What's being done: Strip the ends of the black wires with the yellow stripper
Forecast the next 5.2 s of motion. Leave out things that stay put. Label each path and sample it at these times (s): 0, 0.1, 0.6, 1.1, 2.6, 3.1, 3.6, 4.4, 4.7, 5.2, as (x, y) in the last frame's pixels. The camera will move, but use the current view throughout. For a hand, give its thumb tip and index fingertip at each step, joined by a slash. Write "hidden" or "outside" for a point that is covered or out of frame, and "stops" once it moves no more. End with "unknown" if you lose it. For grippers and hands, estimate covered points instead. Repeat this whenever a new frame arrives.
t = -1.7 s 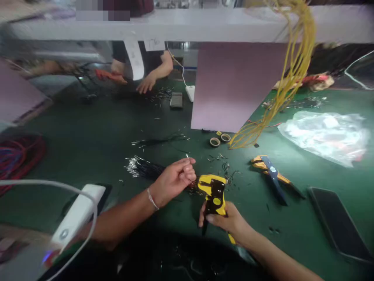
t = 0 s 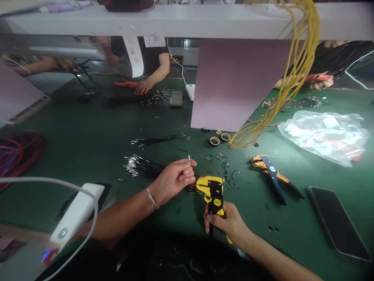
yellow and black wire stripper: (216, 201) (215, 201) (236, 189) (216, 198) (212, 202) (222, 193) (215, 197) stops
short black wire with metal terminal: (192, 166) (191, 167) (186, 160) (186, 160) (195, 177) (190, 163) (185, 160) (190, 164) stops
left hand: (193, 165)/(195, 165) (193, 165)/(195, 166) (187, 161)/(190, 164) (188, 158)/(190, 159) (198, 175)/(201, 180) (191, 161)/(193, 165) (187, 157)/(189, 158) (192, 162)/(195, 163) (193, 164)/(195, 163) (195, 165)/(196, 165)
right hand: (205, 215)/(207, 216) (205, 213)/(207, 214) (218, 198)/(219, 197) (207, 213)/(205, 209) (203, 218)/(204, 214) (210, 205)/(212, 204) (208, 215)/(205, 210) (208, 219)/(203, 213) (206, 220)/(204, 215) (205, 216)/(208, 215)

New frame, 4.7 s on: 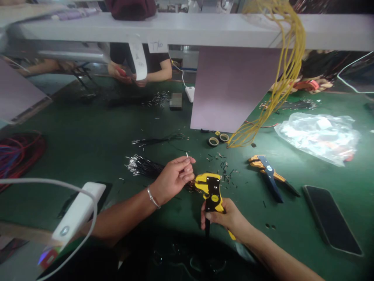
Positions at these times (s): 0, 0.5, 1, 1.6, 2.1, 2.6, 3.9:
yellow and black wire stripper: (213, 198) (214, 196) (212, 196) (208, 199) (208, 196) (223, 186) (212, 199)
short black wire with metal terminal: (190, 162) (191, 163) (198, 171) (203, 182) (194, 166) (187, 158) (188, 163)
left hand: (193, 162)/(195, 162) (195, 164)/(196, 163) (201, 169)/(202, 173) (207, 186)/(207, 188) (200, 166)/(199, 168) (191, 156)/(192, 159) (190, 160)/(191, 161)
right hand: (205, 215)/(203, 212) (205, 213)/(207, 212) (206, 211)/(207, 210) (205, 214)/(207, 216) (205, 213)/(206, 212) (214, 200)/(215, 199) (206, 217)/(201, 210)

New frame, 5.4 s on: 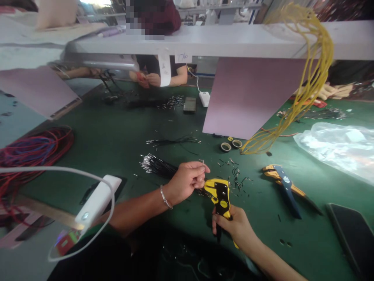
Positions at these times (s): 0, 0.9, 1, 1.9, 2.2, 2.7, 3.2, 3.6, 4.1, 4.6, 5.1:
yellow and black wire stripper: (222, 204) (222, 203) (221, 205) (220, 202) (219, 202) (223, 199) (232, 191) (228, 196) (227, 199) (223, 206) (223, 206)
short black wire with metal terminal: (205, 169) (214, 183) (211, 178) (209, 174) (218, 189) (214, 177) (204, 164) (202, 161) (202, 164) (207, 178) (215, 190)
left hand: (208, 169)/(208, 173) (214, 184)/(219, 190) (209, 175)/(213, 182) (207, 170)/(210, 175) (219, 189)/(225, 195) (211, 175)/(214, 180) (208, 164)/(208, 168) (204, 161)/(205, 164) (205, 162)/(205, 166) (212, 176)/(213, 180) (218, 188)/(219, 193)
right hand: (211, 215)/(215, 216) (213, 218)/(217, 218) (214, 218)/(217, 217) (214, 215)/(217, 217) (213, 214)/(217, 218) (214, 213)/(215, 212) (223, 200)/(224, 202) (221, 207)/(218, 205) (223, 203)/(228, 218) (211, 201)/(206, 204) (213, 207)/(215, 213)

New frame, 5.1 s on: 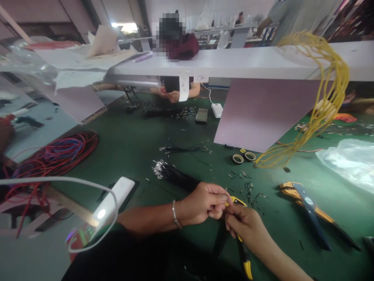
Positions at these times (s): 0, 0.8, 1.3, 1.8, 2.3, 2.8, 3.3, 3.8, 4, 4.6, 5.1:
yellow and black wire stripper: (234, 222) (234, 222) (234, 222) (234, 222) (234, 222) (234, 222) (238, 219) (246, 213) (253, 206) (235, 200) (257, 201)
short black wire with metal terminal: (227, 201) (214, 174) (221, 186) (241, 203) (238, 201) (242, 207) (223, 191) (220, 183) (219, 181) (225, 193) (228, 194)
left hand: (230, 199)/(230, 204) (217, 173)/(219, 175) (223, 182)/(226, 184) (230, 198)/(229, 195) (225, 193)/(229, 191) (229, 203)/(230, 208) (223, 187)/(224, 190) (220, 179)/(221, 181) (220, 179)/(220, 179) (231, 195)/(229, 197) (229, 191)/(228, 192)
right hand: (224, 219)/(226, 226) (245, 196)/(243, 187) (226, 207)/(226, 213) (254, 208)/(256, 224) (251, 212)/(254, 227) (258, 214)/(264, 233) (245, 236)/(251, 241) (252, 232)/(256, 235) (255, 229)/(252, 226) (234, 218)/(230, 207) (240, 213)/(237, 197)

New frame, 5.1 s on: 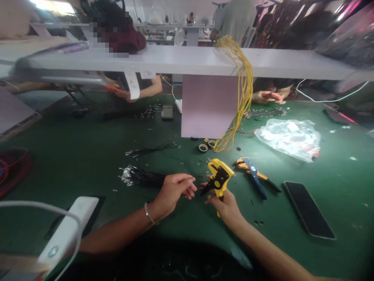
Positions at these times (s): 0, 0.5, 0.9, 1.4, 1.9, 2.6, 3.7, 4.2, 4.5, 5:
yellow and black wire stripper: (219, 182) (213, 183) (213, 183) (211, 185) (205, 186) (203, 186) (204, 185) (207, 183) (209, 183) (217, 180)
short black wire with metal terminal: (195, 183) (199, 186) (199, 187) (200, 187) (197, 188) (196, 188) (196, 188) (195, 186) (194, 185) (189, 176)
left hand: (195, 180)/(195, 181) (199, 186)/(202, 187) (201, 189)/(204, 191) (201, 193)/(206, 186) (200, 193)/(202, 198) (193, 195)/(198, 199) (192, 196)/(203, 195) (196, 189)/(198, 187) (195, 186)/(196, 184) (189, 178)/(190, 176)
right hand: (207, 196)/(204, 184) (205, 196)/(202, 189) (206, 194)/(204, 191) (209, 194)/(205, 187) (209, 199)/(206, 183) (208, 198)/(204, 184) (207, 193)/(206, 190) (207, 189)/(210, 194) (207, 188)/(210, 194) (210, 191)/(209, 189)

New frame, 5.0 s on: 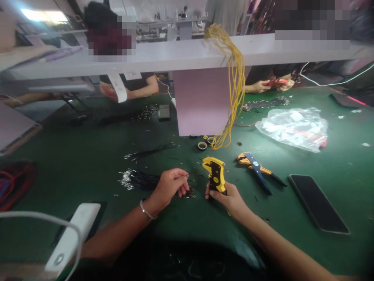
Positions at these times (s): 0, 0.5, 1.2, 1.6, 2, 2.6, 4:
yellow and black wire stripper: (217, 180) (209, 188) (208, 191) stops
right hand: (210, 192)/(209, 189) (207, 207)/(201, 200) (208, 213)/(199, 206) (206, 214)/(199, 208) (205, 213)/(198, 206) (202, 211)/(200, 206) (202, 209)/(203, 207)

